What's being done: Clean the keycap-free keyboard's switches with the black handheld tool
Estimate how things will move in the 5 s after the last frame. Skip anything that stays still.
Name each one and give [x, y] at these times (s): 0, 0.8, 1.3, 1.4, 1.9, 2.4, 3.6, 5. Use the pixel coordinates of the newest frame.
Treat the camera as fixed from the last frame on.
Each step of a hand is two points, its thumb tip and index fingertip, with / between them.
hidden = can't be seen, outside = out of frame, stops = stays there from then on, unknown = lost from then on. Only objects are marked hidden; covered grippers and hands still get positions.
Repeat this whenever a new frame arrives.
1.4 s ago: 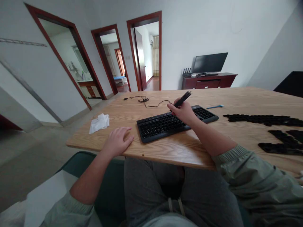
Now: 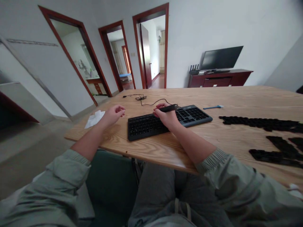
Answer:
left hand: [126, 112]/[125, 111] [148, 112]/[149, 112] [144, 117]/[148, 116] [145, 117]/[148, 116] [147, 116]/[148, 114] [147, 118]/[148, 112] [147, 120]/[148, 113] [152, 119]/[152, 118]

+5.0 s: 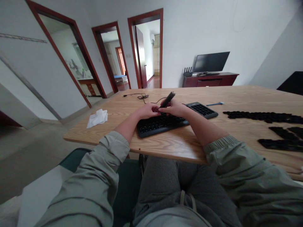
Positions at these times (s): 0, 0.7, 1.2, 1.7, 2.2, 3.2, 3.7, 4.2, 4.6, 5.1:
black handheld cleaning tool: [167, 101] [153, 101] [153, 99] [153, 99] [146, 97] [128, 93] [131, 94] [131, 94] [140, 95] [142, 96]
small black keycap: hidden hidden hidden hidden hidden [200, 99] [262, 121] [263, 120] hidden hidden
left hand: [161, 115]/[160, 114] [157, 113]/[156, 112] [157, 104]/[156, 103] [161, 94]/[157, 100] [153, 88]/[152, 99] [131, 80]/[136, 91] [133, 81]/[135, 94] [134, 81]/[136, 93] [148, 86]/[144, 96] [150, 93]/[148, 99]
right hand: [160, 110]/[160, 107] [164, 113]/[162, 114] [161, 118]/[158, 117] [161, 117]/[158, 117] [159, 118]/[154, 115] [199, 103]/[200, 101] [255, 117]/[262, 120] [247, 108]/[253, 112] [189, 104]/[190, 105] [164, 120]/[163, 114]

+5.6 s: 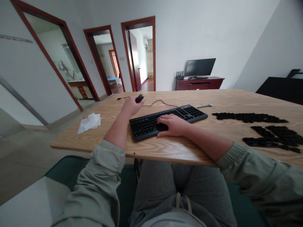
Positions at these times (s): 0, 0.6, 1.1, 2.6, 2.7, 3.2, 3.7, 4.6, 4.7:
black handheld cleaning tool: [138, 100] [138, 103] [138, 107] [158, 103] [158, 103] [172, 103] [172, 106] [168, 108] [167, 108]
left hand: [145, 101]/[142, 104] [144, 105]/[141, 107] [143, 112]/[139, 115] [166, 98]/[168, 102] [167, 99]/[169, 102] [159, 119]/[160, 111] [157, 116]/[159, 113] [155, 116]/[154, 114] [154, 117]/[154, 115]
right hand: [158, 137]/[157, 125] [164, 131]/[164, 120] [164, 131]/[165, 122] [152, 118]/[152, 115] [153, 118]/[152, 115] [163, 109]/[160, 107] [162, 106]/[162, 111] [157, 113]/[158, 114] [156, 113]/[158, 114]

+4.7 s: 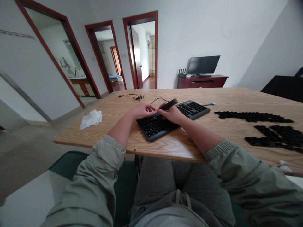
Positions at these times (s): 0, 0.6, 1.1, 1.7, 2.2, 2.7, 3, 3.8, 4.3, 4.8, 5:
black handheld cleaning tool: [168, 105] [168, 106] [169, 105] [168, 107] [170, 105] [166, 102] [158, 101] [150, 101] [147, 101] stops
left hand: [155, 114]/[155, 112] [155, 117]/[154, 116] [156, 117]/[154, 112] [156, 119]/[156, 112] [161, 117]/[162, 114] [159, 116]/[161, 113] [157, 115]/[158, 111] [159, 96]/[155, 102] [153, 88]/[150, 98] [150, 87]/[148, 99] [150, 87]/[148, 99]
right hand: [157, 110]/[159, 111] [157, 111]/[158, 111] [159, 110]/[159, 110] [158, 114]/[158, 113] [161, 115]/[159, 112] [159, 107]/[160, 109] [161, 110]/[159, 108] [161, 119]/[155, 117] [161, 121]/[154, 118] [159, 120]/[154, 118] [159, 119]/[154, 117]

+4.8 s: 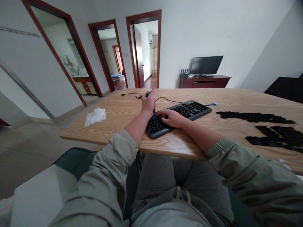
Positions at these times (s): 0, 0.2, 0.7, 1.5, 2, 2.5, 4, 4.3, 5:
black handheld cleaning tool: [150, 100] [150, 100] [151, 99] [150, 99] [137, 94] [140, 95] [141, 95] [141, 95] [152, 101]
small black keycap: hidden hidden hidden hidden hidden [205, 104] [250, 120] [248, 119] hidden
left hand: [155, 87]/[152, 98] [154, 86]/[152, 98] [154, 84]/[153, 98] [149, 80]/[153, 92] [130, 77]/[139, 85] [135, 77]/[142, 86] [141, 77]/[142, 91] [144, 78]/[143, 90] [154, 96]/[157, 97]
right hand: [162, 119]/[157, 116] [162, 118]/[157, 116] [160, 117]/[157, 116] [160, 117]/[156, 116] [158, 118]/[156, 116] [203, 107]/[200, 106] [248, 122]/[249, 122] unknown

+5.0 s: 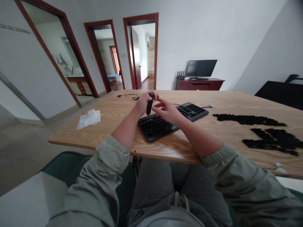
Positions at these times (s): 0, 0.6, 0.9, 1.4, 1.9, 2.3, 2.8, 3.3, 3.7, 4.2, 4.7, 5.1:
black handheld cleaning tool: [150, 103] [161, 103] [164, 104] [163, 105] [163, 106] [164, 108] [165, 108] [163, 105] [157, 103] [157, 103] [158, 102] [162, 103]
left hand: [152, 98]/[155, 100] [156, 105]/[160, 99] [152, 116]/[153, 114] [151, 115]/[152, 113] [152, 121]/[150, 118] [152, 121]/[153, 113] [152, 118]/[155, 115] [151, 121]/[152, 118] [149, 121]/[150, 120] [144, 115]/[147, 115] [150, 124]/[154, 119] [153, 124]/[155, 118]
right hand: [153, 109]/[152, 99] [154, 106]/[155, 101] [157, 105]/[162, 101] [156, 108]/[160, 103] [157, 110]/[159, 106] [159, 114]/[158, 110] [161, 113]/[159, 111] [158, 111]/[157, 109] [153, 110]/[154, 109] [150, 104]/[153, 108] [152, 101]/[154, 107] [155, 101]/[157, 106]

